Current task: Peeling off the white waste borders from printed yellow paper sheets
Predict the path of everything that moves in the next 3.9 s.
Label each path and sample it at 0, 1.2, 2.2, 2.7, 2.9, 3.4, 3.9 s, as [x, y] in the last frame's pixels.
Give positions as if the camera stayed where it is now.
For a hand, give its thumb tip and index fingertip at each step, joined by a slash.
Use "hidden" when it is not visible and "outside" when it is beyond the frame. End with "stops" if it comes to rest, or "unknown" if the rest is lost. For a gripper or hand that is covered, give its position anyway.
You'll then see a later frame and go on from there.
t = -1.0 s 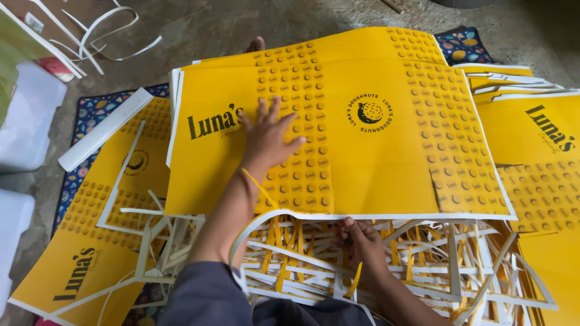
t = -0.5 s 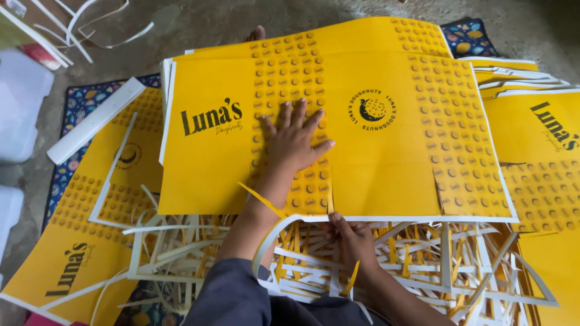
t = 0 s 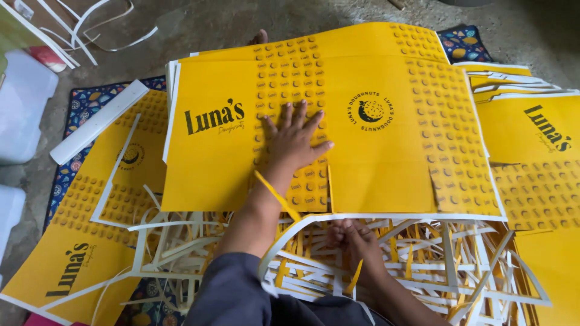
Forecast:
yellow Luna's printed sheet: [330, 136] [269, 140] [241, 135] [244, 132] [243, 131] stops
white paper border strip: [367, 216] [370, 224] [370, 242] [369, 241] [369, 243] [366, 259] [355, 255]
left hand: [333, 142]/[321, 110] [364, 148]/[353, 114] [323, 142]/[316, 127] [375, 145]/[360, 107] [374, 145]/[359, 108] [368, 160]/[359, 122] [360, 173]/[356, 132]
right hand: [347, 222]/[341, 232] [357, 218]/[350, 233] [386, 234]/[380, 243] [374, 235]/[364, 241] [376, 238]/[370, 247] [390, 225]/[371, 230] [362, 212]/[365, 227]

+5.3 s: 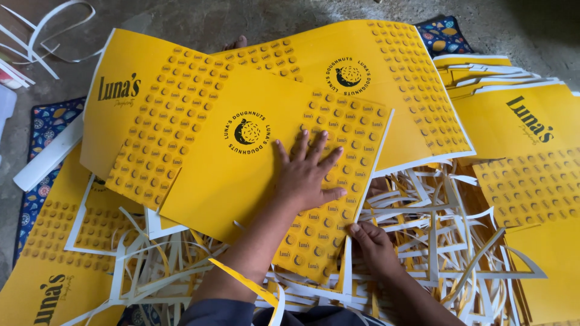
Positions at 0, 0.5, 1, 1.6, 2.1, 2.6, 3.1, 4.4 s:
yellow Luna's printed sheet: [216, 147] [218, 147] [221, 139] [226, 132] [226, 135] [225, 137] [226, 136] [245, 129]
white paper border strip: [348, 272] [354, 276] [324, 267] [320, 264] [330, 266] [315, 249] [332, 259] hidden
left hand: [346, 191]/[341, 146] [346, 191]/[341, 146] [336, 208]/[341, 162] [359, 176]/[352, 135] [357, 177]/[352, 135] [332, 212]/[340, 167] [336, 206]/[341, 164] [308, 282]/[317, 266]
right hand: [352, 227]/[344, 235] [355, 230]/[352, 246] [364, 222]/[346, 232] [346, 225]/[346, 238] [353, 232]/[363, 250] [363, 217]/[360, 231] [361, 231]/[353, 242] [361, 234]/[354, 225]

